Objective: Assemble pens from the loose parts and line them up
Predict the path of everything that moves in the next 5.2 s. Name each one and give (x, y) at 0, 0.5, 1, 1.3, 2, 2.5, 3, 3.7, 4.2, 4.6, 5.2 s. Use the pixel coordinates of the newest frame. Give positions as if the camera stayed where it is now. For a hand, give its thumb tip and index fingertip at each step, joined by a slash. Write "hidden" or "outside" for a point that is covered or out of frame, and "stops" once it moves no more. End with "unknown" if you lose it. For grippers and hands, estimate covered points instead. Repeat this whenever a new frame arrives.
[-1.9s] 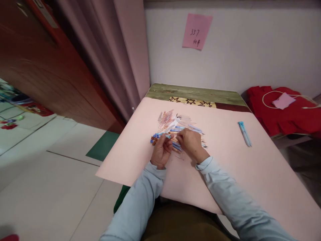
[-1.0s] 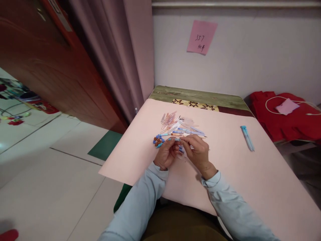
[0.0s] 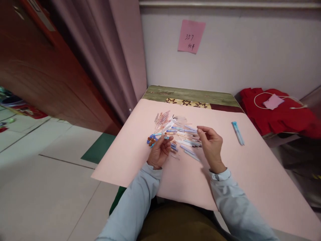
blue pen top section: (167, 137) (166, 137) (165, 138) (164, 139) (166, 139) (166, 139) (167, 139) (167, 139) (167, 139) (169, 140) (159, 137)
pale blue pen barrel: (191, 153) (191, 153) (191, 153) (191, 153) (191, 153) (198, 146) (210, 135) (192, 143) (193, 145) (191, 149) (195, 143)
left hand: (164, 136)/(167, 137) (163, 136)/(165, 136) (163, 137)/(165, 136) (162, 136)/(164, 137) (163, 136)/(167, 137) (164, 136)/(167, 137) (165, 136)/(167, 137) (164, 137)/(167, 137) (165, 136)/(167, 137) (166, 137)/(168, 137) (156, 135)/(159, 134)
right hand: (198, 132)/(197, 130) (198, 142)/(196, 143) (203, 141)/(203, 142) (200, 142)/(200, 142) (192, 155)/(198, 155) (197, 151)/(200, 153) (204, 139)/(203, 138) (191, 146)/(191, 144) (193, 146)/(193, 146) (187, 150)/(186, 151) (195, 144)/(195, 147)

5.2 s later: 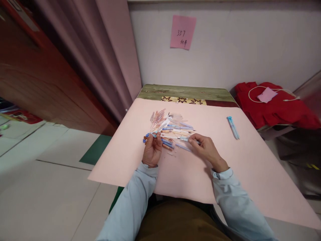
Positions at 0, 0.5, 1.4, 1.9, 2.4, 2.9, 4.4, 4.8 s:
blue pen top section: (154, 136) (155, 136) (161, 137) stops
pale blue pen barrel: (189, 140) (187, 140) (185, 144) (182, 144) (179, 144) (178, 145) (176, 145) (172, 144)
left hand: (151, 135)/(154, 133) (153, 135)/(156, 133) (165, 136)/(166, 138) (169, 139)/(167, 138) (168, 138)/(166, 137) (168, 138)/(169, 138) stops
right hand: (190, 141)/(190, 144) (186, 142)/(186, 144) (182, 145)/(182, 143) (180, 144)/(180, 142) (180, 146)/(181, 144) (178, 146)/(179, 147) (174, 148)/(178, 148) (175, 147)/(177, 154)

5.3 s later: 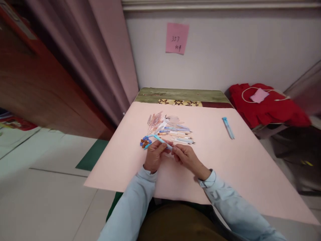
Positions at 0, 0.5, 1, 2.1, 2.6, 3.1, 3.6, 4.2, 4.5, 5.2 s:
blue pen top section: (157, 138) (162, 137) (173, 129) (166, 136) (158, 142) (157, 142) (162, 143) (178, 138) (176, 146) (185, 136)
pale blue pen barrel: (169, 146) (172, 146) (177, 138) (172, 146) (168, 151) (167, 151) (169, 154) (179, 152) (179, 159) (189, 156)
small blue pen topper: hidden hidden hidden hidden (151, 135) (151, 135) (158, 136) (169, 136) (176, 136) (184, 129)
left hand: (167, 144)/(168, 143) (171, 144)/(168, 147) (136, 140)/(134, 140) (150, 146)/(151, 142) (150, 133)/(150, 131) (152, 134)/(152, 132) (160, 135)/(157, 131) (177, 138)/(173, 134) (175, 139)/(170, 132) (191, 140)/(181, 126)
right hand: (173, 148)/(173, 157) (172, 150)/(173, 149) (178, 145)/(177, 144) (174, 151)/(173, 151) (172, 155)/(171, 155) (172, 155)/(170, 155) (170, 156)/(170, 155) (172, 155)/(174, 155) (173, 163)/(177, 164) (186, 163)/(189, 168)

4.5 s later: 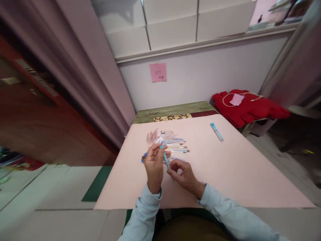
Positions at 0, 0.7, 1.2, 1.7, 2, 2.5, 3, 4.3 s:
blue pen top section: (165, 155) (168, 147) (170, 140) (212, 123) (218, 124) (215, 125) (214, 125) (216, 127)
pale blue pen barrel: (168, 165) (173, 161) (173, 153) (216, 132) (222, 131) (218, 132) (218, 131) (222, 135)
small blue pen topper: (162, 147) (166, 142) (168, 135) (211, 118) (217, 120) (213, 121) (212, 121) (214, 124)
left hand: (164, 150)/(161, 145) (173, 149)/(167, 140) (174, 142)/(168, 130) (172, 165)/(171, 161) (173, 173)/(175, 170) (174, 171)/(175, 169) (173, 172)/(175, 170) (174, 175)/(176, 172)
right hand: (168, 171)/(171, 172) (175, 168)/(178, 172) (175, 160)/(176, 160) (216, 135)/(216, 137) (224, 132)/(224, 134) (221, 131)/(222, 132) (218, 133)/(221, 132) (185, 133)/(185, 134)

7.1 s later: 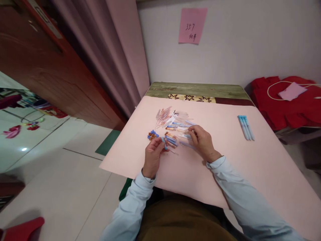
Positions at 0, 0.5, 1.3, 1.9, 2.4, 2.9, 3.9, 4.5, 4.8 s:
blue pen top section: (164, 143) (162, 144) (167, 148) (167, 150) (168, 148) (164, 145) (168, 146) stops
left hand: (165, 143)/(164, 139) (163, 147)/(162, 144) (167, 150)/(168, 147) (169, 152)/(170, 150) (168, 152)/(168, 148) (165, 148)/(164, 145) (168, 150)/(169, 146) stops
right hand: (189, 132)/(188, 132) (184, 142)/(182, 141) (176, 147)/(176, 147) (172, 147)/(172, 141) (182, 143)/(179, 134) (190, 148)/(190, 148) (173, 143)/(177, 143) (166, 146)/(171, 145) (168, 147)/(172, 147)

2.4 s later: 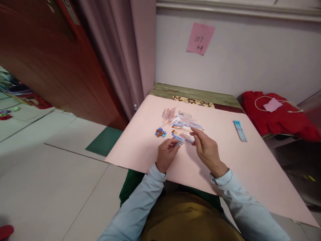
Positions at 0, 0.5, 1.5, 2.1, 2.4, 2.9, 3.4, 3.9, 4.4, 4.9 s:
blue pen top section: (179, 143) (174, 140) (178, 142) (178, 142) (179, 142) (181, 144) (178, 125) (179, 108) (184, 114) (178, 113)
pale blue pen barrel: hidden hidden hidden hidden hidden hidden hidden hidden (196, 126) (202, 120)
left hand: (180, 146)/(179, 143) (176, 143)/(175, 140) (179, 144)/(178, 141) (179, 145)/(179, 141) (179, 145)/(179, 142) (180, 147)/(181, 144) (180, 128)/(178, 126) (183, 110)/(180, 109) (185, 114)/(185, 112) (179, 113)/(178, 112)
right hand: (195, 137)/(191, 129) (197, 144)/(196, 144) (188, 136)/(189, 137) (180, 139)/(182, 139) (180, 141)/(183, 142) (181, 144)/(183, 142) (203, 132)/(201, 135) (198, 133)/(199, 133) (199, 129)/(200, 131) (204, 123)/(203, 124)

